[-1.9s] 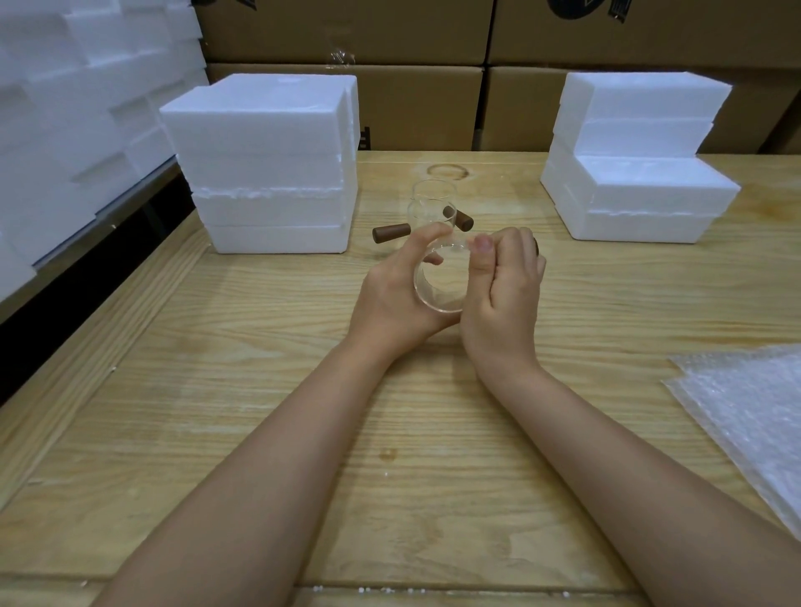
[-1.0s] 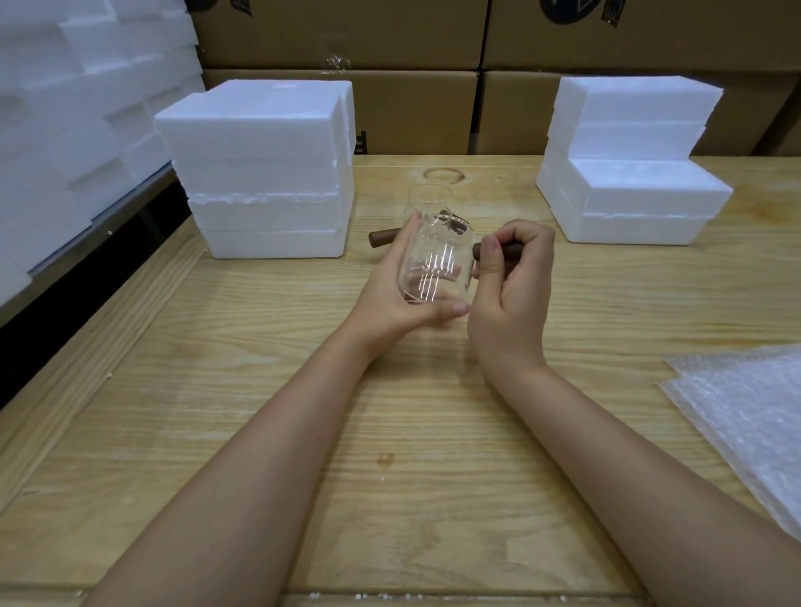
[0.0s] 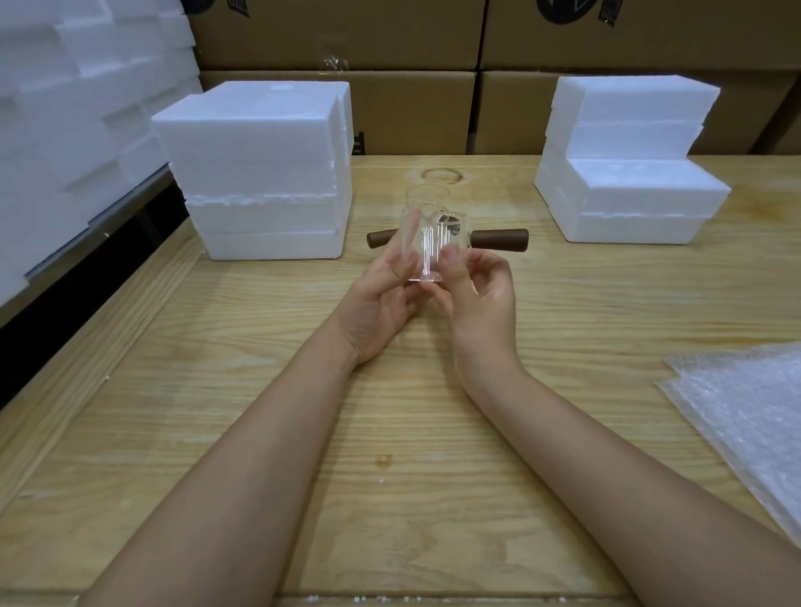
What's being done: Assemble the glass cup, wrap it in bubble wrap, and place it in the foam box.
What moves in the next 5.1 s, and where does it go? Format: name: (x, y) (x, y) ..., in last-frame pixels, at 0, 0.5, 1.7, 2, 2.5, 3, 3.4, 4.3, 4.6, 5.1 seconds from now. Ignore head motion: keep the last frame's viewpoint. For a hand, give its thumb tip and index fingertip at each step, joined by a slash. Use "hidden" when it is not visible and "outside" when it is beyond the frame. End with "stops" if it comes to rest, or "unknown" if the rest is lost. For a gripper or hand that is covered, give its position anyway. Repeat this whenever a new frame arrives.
left hand: (442, 262)/(429, 217) (418, 250)/(431, 232) (436, 244)/(424, 222) (445, 256)/(411, 209) (437, 253)/(428, 234) (440, 266)/(426, 230) (445, 256)/(437, 232) (444, 259)/(423, 224) (432, 253)/(439, 247) (436, 259)/(426, 239)
right hand: (440, 247)/(458, 253) (468, 236)/(457, 246) (470, 238)/(472, 251) (440, 250)/(470, 240) (484, 238)/(447, 243) (444, 242)/(468, 242) (486, 233)/(453, 242) (478, 235)/(452, 234) (482, 234)/(438, 235) (482, 231)/(458, 232)

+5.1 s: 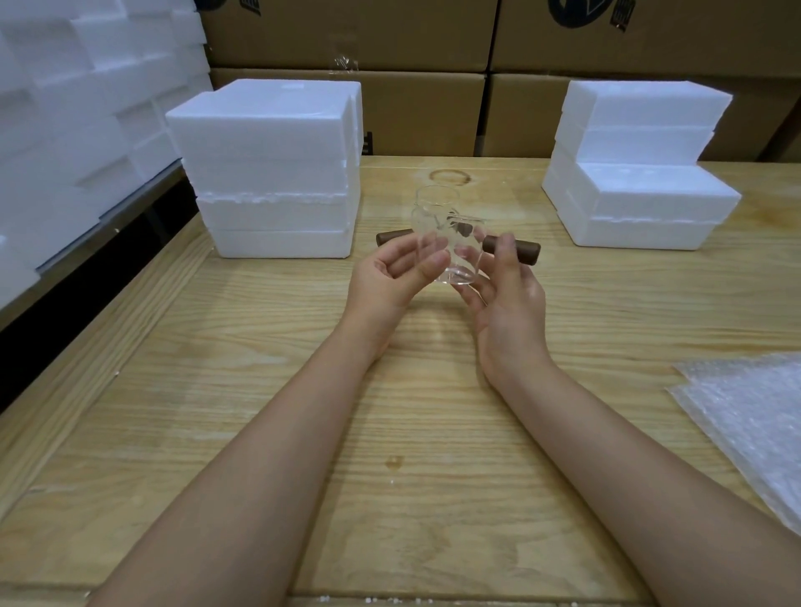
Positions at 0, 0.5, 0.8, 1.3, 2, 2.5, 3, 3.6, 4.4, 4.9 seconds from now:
glass cup with wooden handle: (458, 250) (458, 259) (463, 267) (463, 272) (468, 270) (461, 260) (448, 265) (461, 268) (434, 262) (444, 268)
left hand: (449, 261)/(437, 240) (461, 283)/(439, 239) (468, 300)/(444, 234) (467, 314)/(451, 246) (471, 315)/(457, 241) (469, 306)/(443, 241) (464, 311)/(431, 247) (466, 304)/(444, 238) (455, 277)/(430, 239) (465, 291)/(441, 241)
right hand: (495, 233)/(471, 234) (510, 240)/(474, 249) (503, 257)/(472, 260) (498, 265)/(506, 267) (502, 266)/(499, 268) (510, 242)/(497, 259) (497, 237)/(503, 256) (502, 244)/(505, 261) (479, 242)/(486, 257) (500, 242)/(501, 268)

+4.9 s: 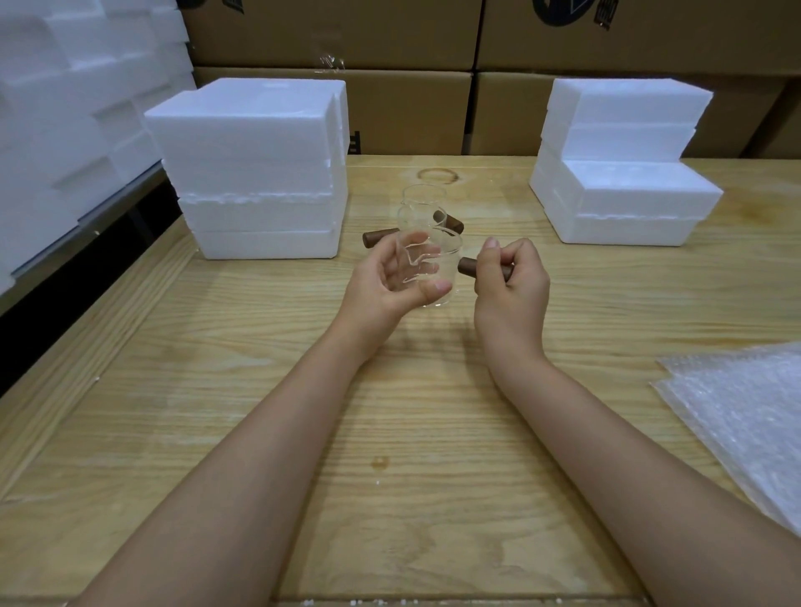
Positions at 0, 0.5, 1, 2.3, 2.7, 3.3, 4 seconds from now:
glass cup with wooden handle: (429, 267) (429, 270) (419, 274) (403, 276) (412, 271) (419, 258) (431, 262)
left hand: (451, 290)/(427, 240) (447, 285)/(432, 248) (411, 244)/(425, 251) (400, 239)/(427, 262) (400, 244)/(435, 257) (426, 273)/(408, 222) (446, 299)/(417, 218)
right hand: (485, 240)/(486, 267) (483, 237)/(487, 261) (425, 260)/(430, 250) (412, 271)/(413, 225) (401, 275)/(417, 258) (448, 249)/(457, 254) (473, 268)/(468, 269)

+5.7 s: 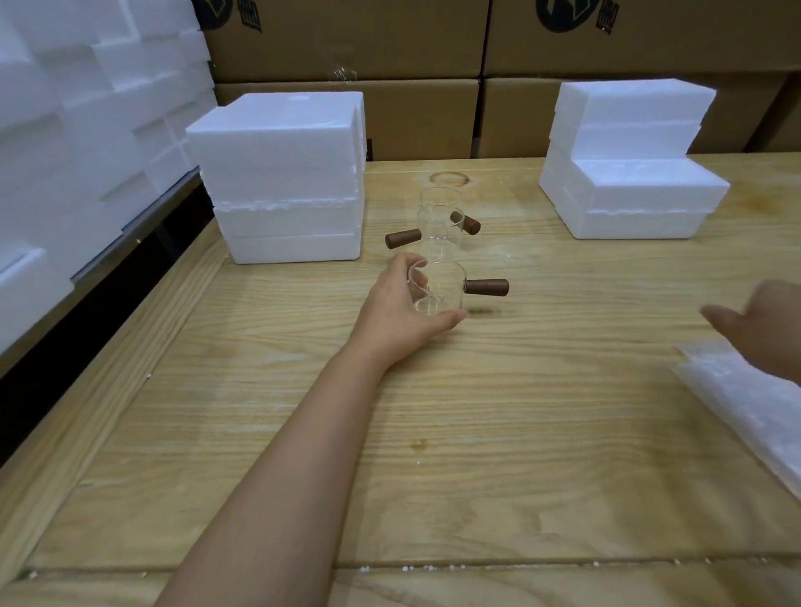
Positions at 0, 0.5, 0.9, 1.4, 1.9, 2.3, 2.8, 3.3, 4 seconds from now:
glass cup with wooden handle: (439, 288) (439, 287) (444, 294) (448, 305) (448, 305) (448, 305) (448, 305) (451, 306) (516, 264)
bubble wrap bag: (753, 403) (668, 355) (598, 316) (506, 264) (514, 250) (491, 247) (485, 245) (509, 239) (493, 236)
left hand: (467, 314)/(428, 262) (466, 312)/(432, 261) (477, 327)/(444, 256) (432, 249)/(408, 239) (454, 232)/(465, 217) (450, 231)/(437, 181) (441, 240)/(462, 209) (451, 224)/(461, 172) (446, 239)/(451, 183)

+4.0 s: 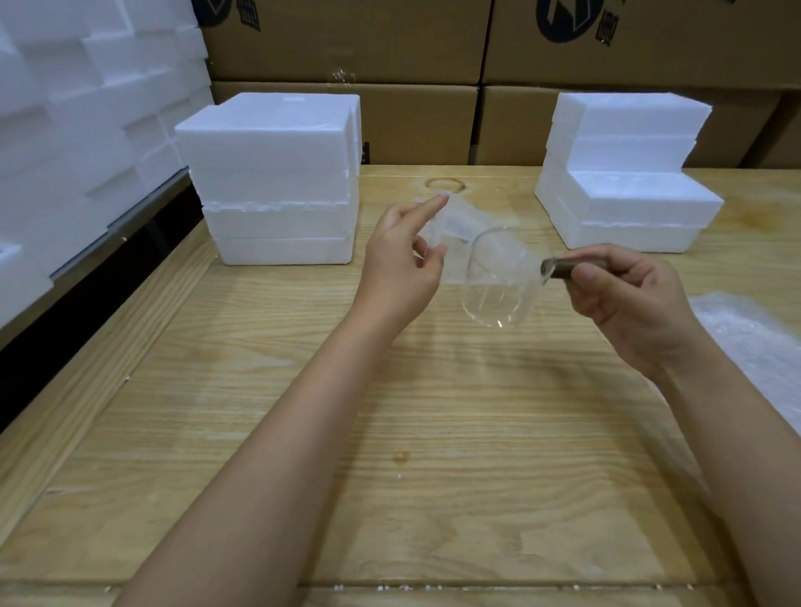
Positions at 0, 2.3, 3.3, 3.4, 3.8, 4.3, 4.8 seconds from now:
glass cup with wooden handle: (503, 277) (471, 267) (465, 275) (462, 272) (444, 256) (454, 274) (451, 290)
bubble wrap bag: (482, 247) (502, 274) (472, 224) (467, 221) (481, 202) (481, 222) (437, 266)
left hand: (437, 246)/(443, 190) (494, 250)/(472, 231) (417, 231)/(446, 221) (410, 229)/(444, 220) (450, 248)/(444, 238) (441, 254)/(440, 262) (460, 277)/(461, 261)
right hand: (572, 269)/(560, 259) (482, 307)/(482, 297) (616, 231)/(541, 237) (501, 270)/(486, 259) (517, 199)/(517, 210) (520, 205)/(522, 217) (446, 256)/(458, 246)

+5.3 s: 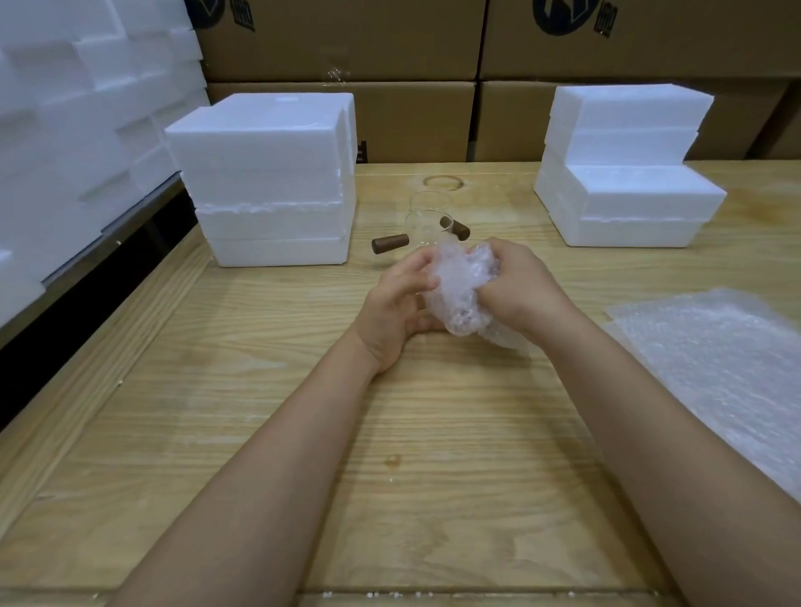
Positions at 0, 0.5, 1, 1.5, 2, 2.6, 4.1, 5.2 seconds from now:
glass cup with wooden handle: (458, 300) (444, 304) (450, 283) (439, 278) (445, 286) (438, 268) (391, 278) (391, 278)
bubble wrap bag: (463, 292) (443, 298) (450, 273) (439, 270) (445, 279) (443, 265) (395, 275) (395, 275)
white foam box: (637, 205) (637, 205) (637, 205) (637, 205) (637, 205) (637, 205) (637, 205) (554, 251)
left hand: (440, 284)/(465, 259) (432, 282)/(439, 247) (462, 290)/(450, 240) (450, 271)/(440, 249) (437, 272)/(448, 245) (467, 289)/(431, 245) (586, 259)/(544, 213) (491, 308)/(480, 261)
right hand: (472, 281)/(456, 267) (429, 286)/(414, 263) (463, 270)/(446, 229) (455, 281)/(447, 248) (449, 261)/(448, 261) (476, 226)/(476, 238) (735, 203)/(740, 227) (628, 235)/(625, 247)

